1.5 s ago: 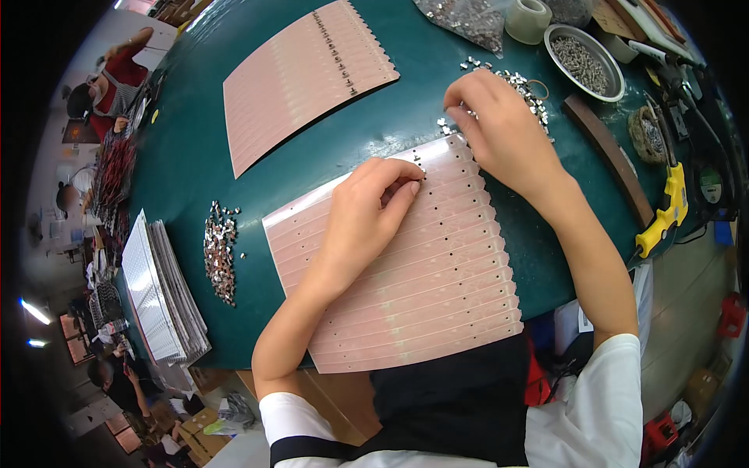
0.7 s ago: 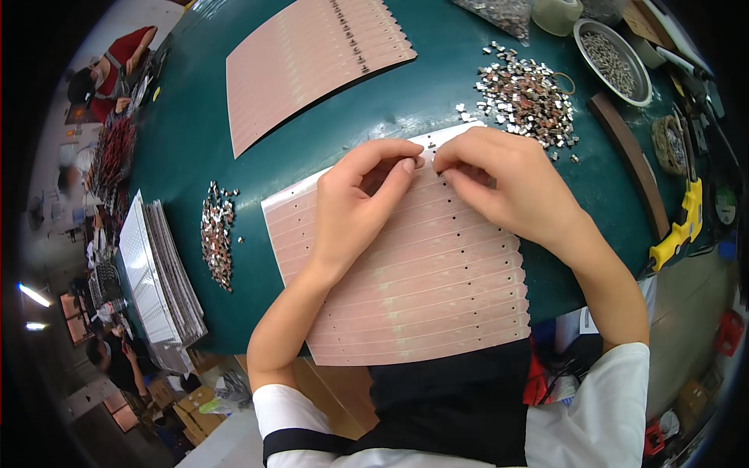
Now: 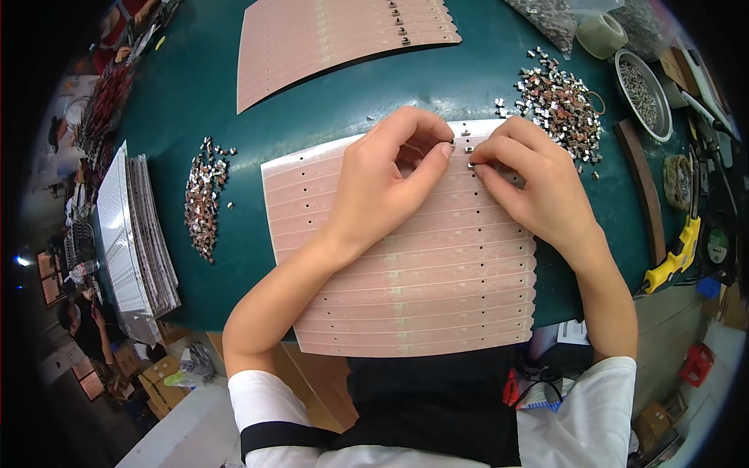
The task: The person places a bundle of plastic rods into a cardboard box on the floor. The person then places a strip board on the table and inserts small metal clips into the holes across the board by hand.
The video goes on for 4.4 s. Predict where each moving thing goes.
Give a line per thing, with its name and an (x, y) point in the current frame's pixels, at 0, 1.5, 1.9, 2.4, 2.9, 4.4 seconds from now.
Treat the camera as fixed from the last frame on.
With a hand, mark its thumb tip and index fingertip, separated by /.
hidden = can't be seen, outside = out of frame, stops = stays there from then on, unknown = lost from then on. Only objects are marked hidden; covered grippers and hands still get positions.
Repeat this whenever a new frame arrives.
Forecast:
left hand: (444, 150)/(445, 136) (467, 187)/(469, 180) (468, 174)/(471, 162) (465, 168)/(465, 162) (470, 169)/(467, 163) (188, 210)/(186, 207)
right hand: (486, 169)/(486, 161) (530, 135)/(526, 122) (497, 203)/(495, 191) (487, 210)/(487, 202) (507, 101)/(502, 95) (489, 226)/(493, 215)

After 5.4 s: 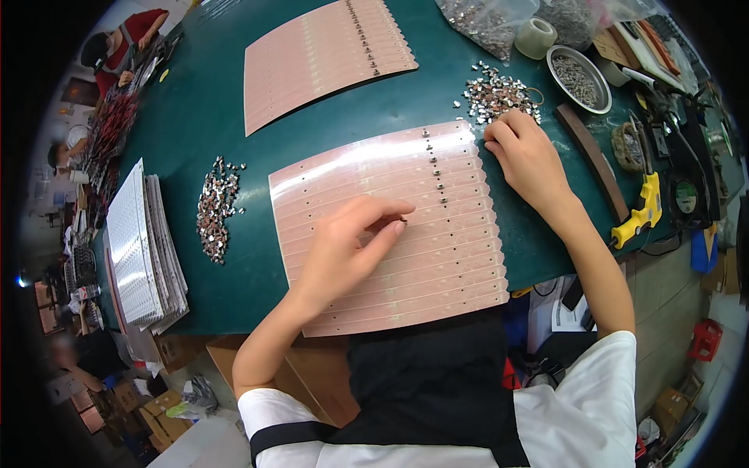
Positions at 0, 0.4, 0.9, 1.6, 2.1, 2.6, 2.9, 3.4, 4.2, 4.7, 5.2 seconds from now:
left hand: (396, 227)/(407, 212) (441, 217)/(442, 207) (441, 214)/(439, 208) (425, 223)/(433, 210) (304, 235)/(308, 224) (216, 237)/(215, 228) (235, 214)/(234, 208) (254, 217)/(251, 214) (420, 257)/(424, 246) (449, 257)/(448, 251) (449, 256)/(449, 251)
right hand: (490, 144)/(493, 136) (507, 148)/(505, 140) (512, 158)/(502, 148) (458, 233)/(457, 223) (458, 232)/(455, 225) (528, 150)/(526, 143) (504, 184)/(493, 178) (460, 246)/(459, 238) (522, 181)/(520, 174) (534, 158)/(540, 153) (513, 234)/(513, 224)

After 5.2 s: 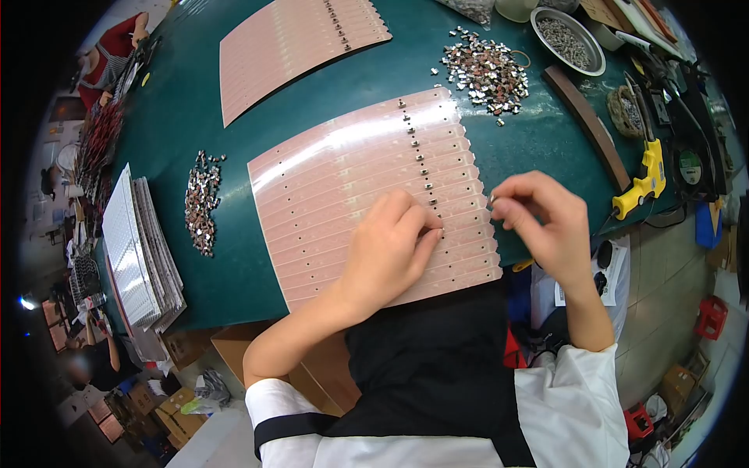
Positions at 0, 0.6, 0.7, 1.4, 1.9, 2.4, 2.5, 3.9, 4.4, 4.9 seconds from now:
left hand: (433, 232)/(431, 226) (407, 240)/(413, 226) (372, 240)/(378, 225) (221, 235)/(221, 229) (213, 199)/(209, 198) (217, 199)/(212, 196) (218, 197)/(212, 194) (365, 263)/(368, 253) (441, 276)/(441, 275) (443, 275)/(441, 273)
right hand: (499, 205)/(499, 193) (453, 250)/(453, 240) (454, 251)/(453, 242) (498, 126)/(505, 120) (486, 217)/(484, 208) (457, 264)/(455, 256) (458, 263)/(456, 256) (501, 166)/(498, 154) (504, 132)/(502, 122) (517, 235)/(514, 224)

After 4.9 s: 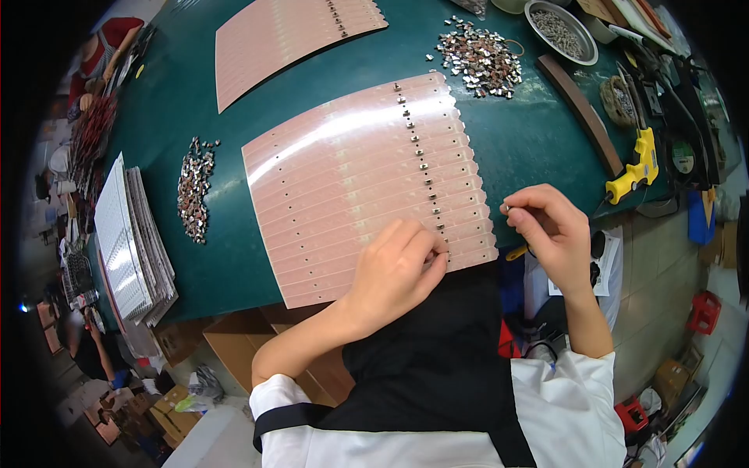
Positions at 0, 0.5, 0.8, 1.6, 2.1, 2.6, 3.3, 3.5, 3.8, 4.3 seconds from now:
pink strip board: (369, 187) (369, 187) (369, 187) (369, 187) (369, 187) (369, 187) (347, 166) (299, 91) (215, 56) (254, 39)
left hand: (439, 254)/(437, 252) (437, 259)/(439, 254) (437, 258)/(440, 253) (303, 272)/(300, 259) (278, 259)/(267, 243) (263, 271)/(248, 250) (209, 265)/(212, 227) (172, 221)/(180, 181) (182, 199)/(169, 160) (198, 209)/(195, 136)
right hand: (513, 213)/(510, 202) (464, 277)/(462, 267) (461, 275)/(459, 266) (492, 266)/(497, 258) (460, 264)/(453, 253) (500, 246)/(505, 242) (523, 233)/(515, 228) (531, 70)/(504, 67) (385, 58)/(329, 72) outside

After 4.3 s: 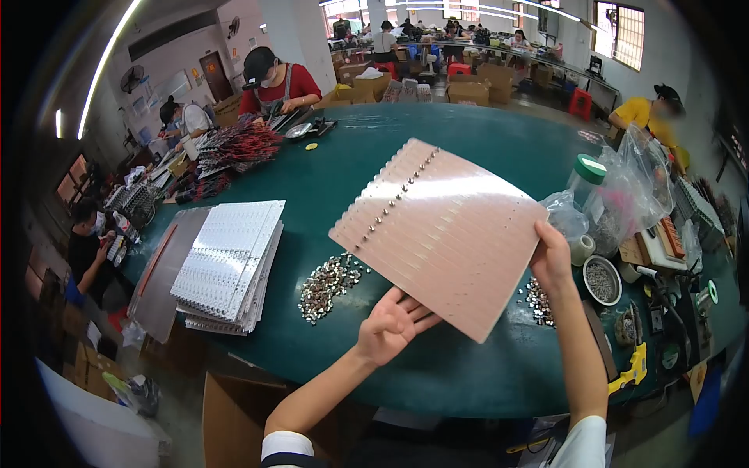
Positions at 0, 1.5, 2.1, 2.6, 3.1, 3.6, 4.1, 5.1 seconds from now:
pink strip board: (445, 232) (445, 217) stops
pink strip board: (229, 257) (229, 257) (229, 253) (146, 187) (408, 342) (434, 350) stops
left hand: (410, 313)/(424, 276) (393, 293)/(403, 296) (246, 270)/(230, 271) (100, 213)/(103, 205) (401, 398)/(392, 372) (441, 435)/(453, 441) (372, 295)/(377, 286) (360, 263)/(364, 259)
right hand: (539, 221)/(524, 212) (498, 225)/(501, 222) (508, 240)/(509, 225) (550, 304)/(549, 291) (518, 299)/(524, 296) (486, 294)/(486, 292) (484, 294)/(486, 291) (522, 290)/(522, 285)

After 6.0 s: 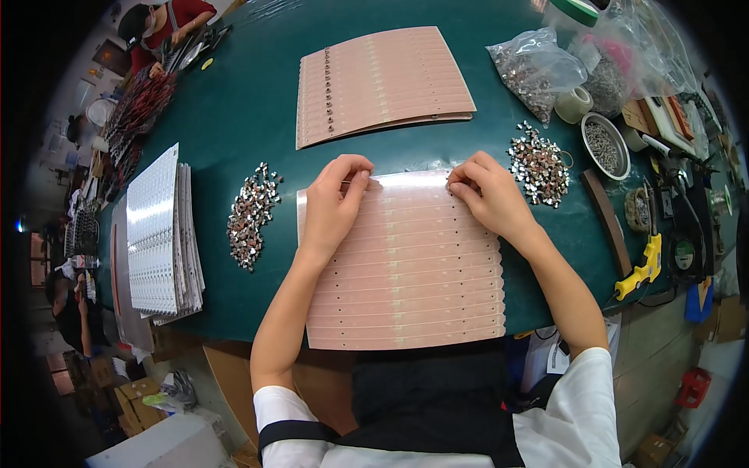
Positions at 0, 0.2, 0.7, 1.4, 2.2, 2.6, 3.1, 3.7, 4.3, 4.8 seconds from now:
left hand: (365, 172)/(368, 168) (372, 175)/(375, 173) (423, 198)/(431, 190) (346, 175)/(346, 168) (367, 171)/(360, 165) (449, 214)/(447, 207) (451, 212)/(449, 206) (448, 215)/(445, 209) (447, 218)/(446, 212) (344, 173)/(344, 163)
right hand: (455, 186)/(456, 182) (453, 186)/(455, 183) (437, 204)/(424, 192) (458, 199)/(460, 195) (514, 179)/(517, 174) (518, 175)/(524, 171) (504, 178)/(499, 170) (473, 222)/(471, 214) (460, 227)/(461, 221) (523, 195)/(527, 189)

